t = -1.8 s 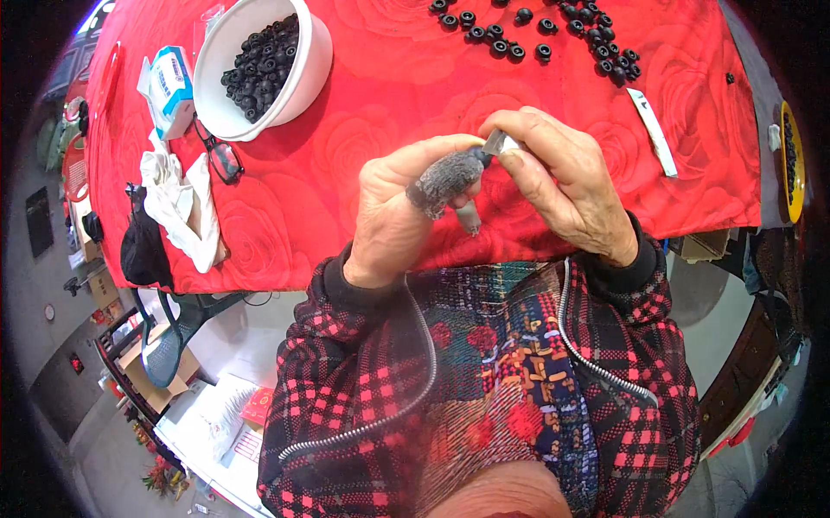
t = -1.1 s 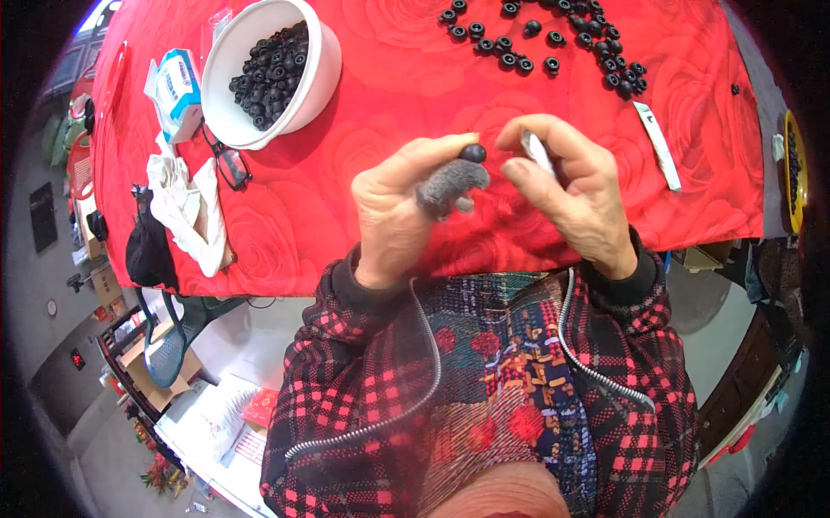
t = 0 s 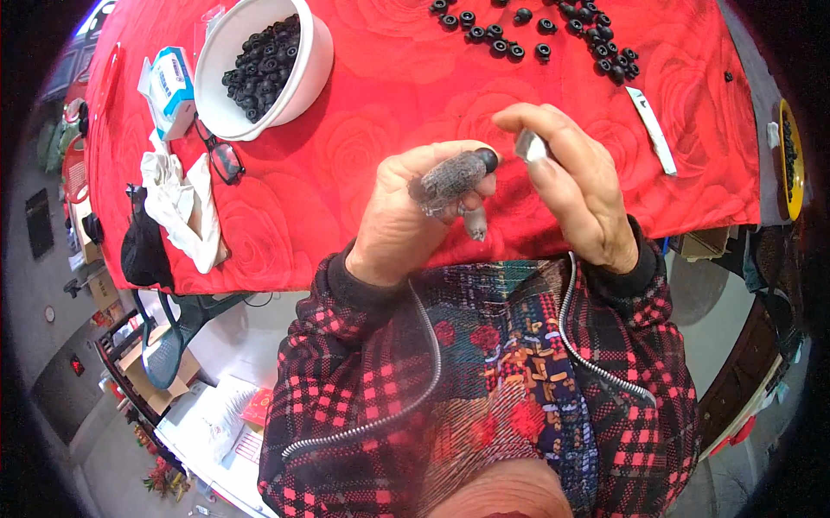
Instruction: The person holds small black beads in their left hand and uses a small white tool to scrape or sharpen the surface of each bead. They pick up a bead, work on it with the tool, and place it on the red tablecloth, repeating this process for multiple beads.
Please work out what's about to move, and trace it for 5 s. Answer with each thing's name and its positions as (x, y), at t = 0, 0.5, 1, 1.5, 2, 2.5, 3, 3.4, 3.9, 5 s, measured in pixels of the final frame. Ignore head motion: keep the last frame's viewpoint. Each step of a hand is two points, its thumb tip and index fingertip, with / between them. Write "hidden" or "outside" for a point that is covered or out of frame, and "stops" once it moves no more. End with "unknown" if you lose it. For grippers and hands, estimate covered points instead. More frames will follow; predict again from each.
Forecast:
small blade tool with white wrapped handle: (530, 145) (506, 142) (506, 159) (521, 144) (511, 196) (515, 138) (485, 136) (487, 135) (509, 161) (555, 136)
small black bead: (486, 159) (486, 160) (491, 162) (481, 155) (462, 165) (463, 162) (465, 155) (468, 149) (442, 121) hidden
left hand: (452, 165)/(486, 152) (451, 160)/(483, 151) (449, 150)/(479, 148) (432, 163)/(479, 146) (435, 166)/(478, 178) (431, 173)/(461, 147) (433, 169)/(460, 137) (437, 158)/(468, 140) (416, 134)/(442, 117) (255, 82)/(237, 52)
right hand: (525, 167)/(513, 124) (511, 155)/(496, 127) (511, 178)/(495, 160) (517, 164)/(498, 121) (470, 181)/(474, 153) (520, 150)/(496, 118) (489, 149)/(478, 122) (490, 148)/(481, 126) (504, 185)/(491, 162) (536, 126)/(544, 109)

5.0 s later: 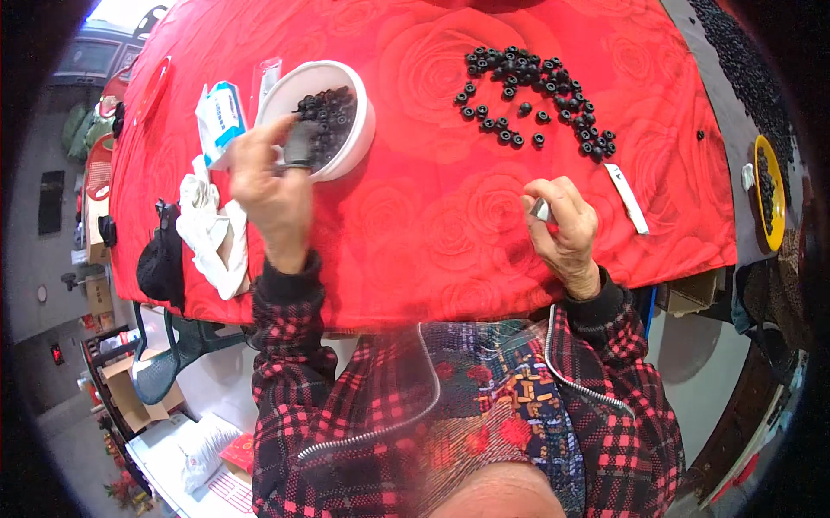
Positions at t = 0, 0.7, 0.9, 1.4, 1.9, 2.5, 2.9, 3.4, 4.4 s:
small blade tool with white wrapped handle: (541, 210) (541, 209) (532, 216) (492, 280) (505, 280) (517, 278) (530, 235) (497, 216) (493, 216)
small black bead: (504, 136) (503, 136) (507, 189) (473, 281) (476, 247) (482, 248) (476, 238) (479, 230) (480, 227)
left hand: (310, 144)/(301, 115) (499, 144)/(502, 128) (495, 189)/(501, 197) (462, 272)/(471, 276) (460, 249)/(480, 234) (461, 249)/(482, 236) (463, 245)/(479, 225) (467, 241)/(477, 215) (470, 232)/(483, 216)
right hand: (527, 202)/(533, 188) (525, 208)/(532, 187) (512, 216)/(516, 189) (474, 292)/(462, 262) (473, 260)/(480, 232) (481, 263)/(487, 237) (521, 252)/(509, 222) (504, 225)/(495, 209) (500, 222)/(492, 208)

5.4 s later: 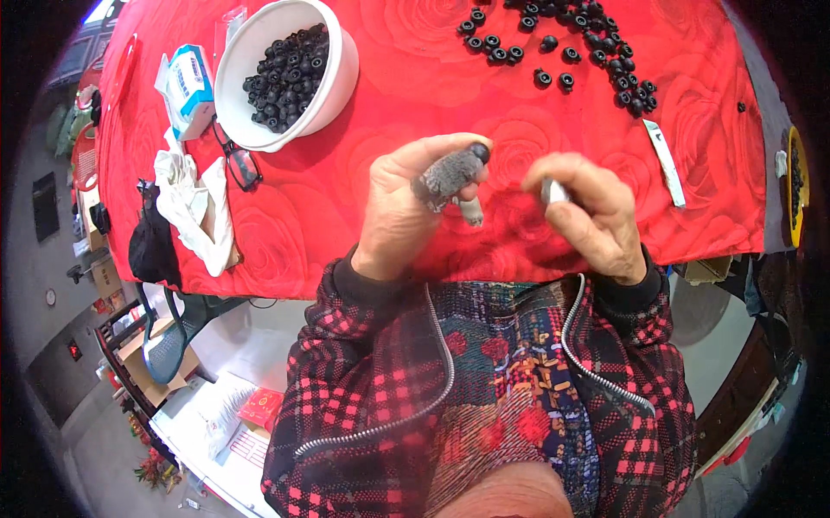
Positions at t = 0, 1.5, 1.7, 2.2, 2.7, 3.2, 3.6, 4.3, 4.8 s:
small blade tool with white wrapped handle: (554, 192) (539, 178) (520, 170) (519, 171) (518, 168) (513, 167) (519, 228) (528, 256) (551, 240)
small black bead: (479, 153) (501, 190) (502, 188) (503, 187) (503, 184) (501, 182) (465, 159) (500, 210) (492, 229)
left hand: (458, 164)/(476, 139) (477, 202)/(500, 171) (476, 193)/(500, 169) (484, 191)/(500, 170) (484, 191)/(503, 170) (478, 187)/(498, 172) (456, 166)/(470, 152) (477, 213)/(510, 196) (479, 240)/(494, 216)
right hand: (540, 211)/(533, 186) (541, 201)/(528, 163) (531, 182)/(518, 159) (529, 181)/(518, 164) (526, 177)/(515, 160) (521, 177)/(514, 159) (527, 230)/(518, 216) (510, 232)/(505, 201) (532, 254)/(530, 210)

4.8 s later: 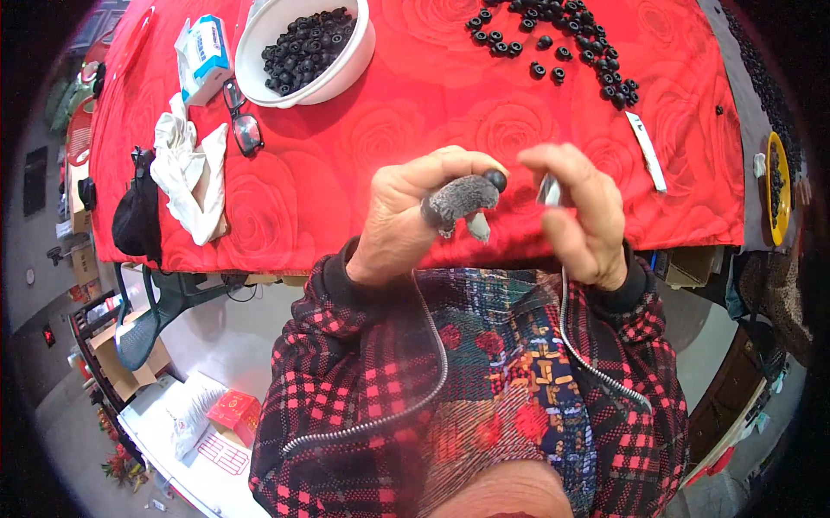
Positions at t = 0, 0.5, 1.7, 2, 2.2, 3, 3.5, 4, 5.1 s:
small blade tool with white wrapped handle: (550, 190) (517, 164) (510, 180) (532, 221) (533, 194) (530, 177) (553, 155) (557, 212) (528, 147)
small black bead: (494, 181) (502, 182) (496, 165) (474, 153) hidden hidden hidden hidden hidden
small black bead: (499, 48) (499, 48) (499, 48) (499, 48) (499, 48) (499, 46) (498, 139) (514, 182) (500, 161)
left hand: (483, 188)/(495, 173) (487, 183)/(502, 170) (475, 154)/(493, 176) (432, 144)/(457, 145) (272, 72)/(275, 55) (502, 50)/(502, 35) (484, 144)/(496, 128) (492, 185)/(513, 174) (483, 168)/(500, 147)
right hand: (532, 207)/(530, 161) (527, 176)/(515, 152) (494, 188)/(495, 140) (494, 185)/(510, 163) (506, 170)/(523, 162) (515, 163)/(527, 147) (526, 163)/(523, 117) (521, 198)/(528, 171) (536, 163)/(532, 134)

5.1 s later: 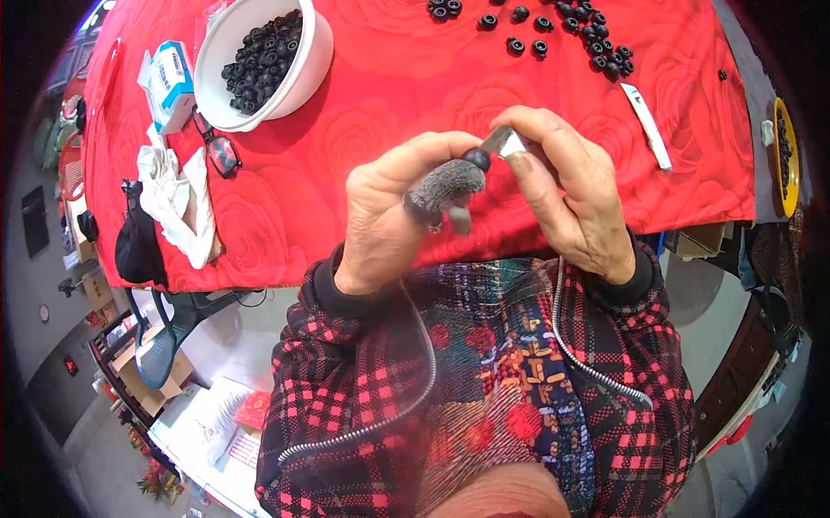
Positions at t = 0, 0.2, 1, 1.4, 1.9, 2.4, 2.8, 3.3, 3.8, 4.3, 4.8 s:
small blade tool with white wrapped handle: (504, 142) (499, 139) (497, 138) (493, 141) (493, 143) (508, 173) (498, 166) (517, 219) (502, 142) (501, 140) (545, 137)
small black bead: (476, 161) (477, 157) (481, 154) (479, 157) (479, 157) (448, 119) (479, 149) (477, 157) (475, 158) (479, 153) (455, 132)
left hand: (458, 171)/(475, 144) (457, 168)/(474, 141) (455, 161)/(474, 140) (454, 156)/(478, 142) (453, 156)/(478, 146) (428, 122)/(453, 111) (455, 161)/(481, 135) (449, 170)/(475, 142) (453, 167)/(476, 138) (456, 159)/(476, 137) (448, 148)/(450, 116)
right hand: (516, 160)/(507, 128) (510, 155)/(501, 123) (509, 150)/(497, 126) (507, 150)/(495, 127) (505, 152)/(494, 131) (512, 188)/(498, 168) (494, 177)/(481, 124) (501, 206)/(495, 168) (509, 155)/(498, 120) (507, 156)/(497, 123) (514, 161)/(512, 130)

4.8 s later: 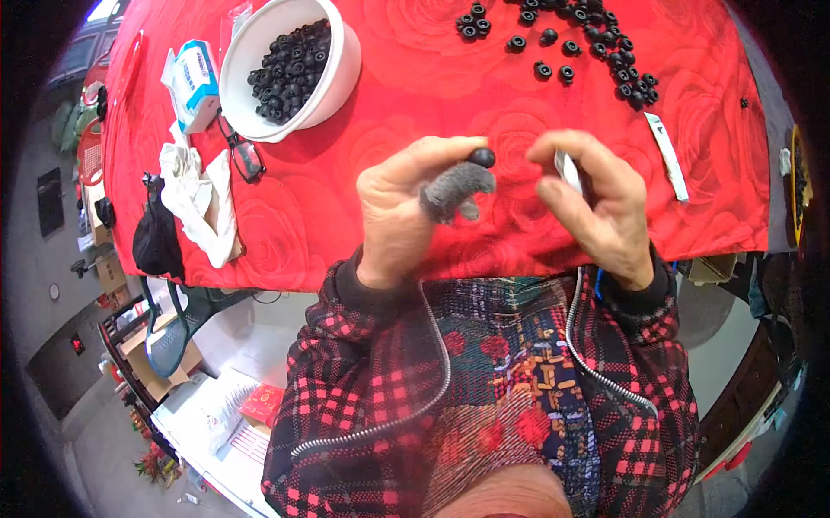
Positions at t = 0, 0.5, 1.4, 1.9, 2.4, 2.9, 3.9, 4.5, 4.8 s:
small blade tool with white wrapped handle: (568, 170) (548, 243) (538, 169) (516, 169) (518, 175) (520, 179) (553, 181) (564, 179) (592, 172)
small black bead: (481, 158) (503, 223) (496, 185) (497, 182) (504, 190) (507, 193) hidden hidden hidden
small black bead: (542, 71) (542, 71) (542, 71) (542, 71) (542, 71) (542, 71) (542, 71) (548, 69) (522, 101)
left hand: (473, 174)/(477, 142) (475, 206)/(498, 215) (474, 196)/(496, 173) (473, 188)/(494, 167) (480, 192)/(503, 178) (483, 190)/(508, 182) (227, 86)/(214, 76) (542, 75)/(552, 58) (515, 111)/(528, 94)
right hand: (537, 192)/(537, 160) (502, 243)/(497, 211) (539, 186)/(522, 144) (520, 182)/(510, 153) (523, 190)/(513, 162) (527, 193)/(519, 168) (535, 165)/(546, 158) (548, 163)/(559, 152) (555, 161)/(563, 138)

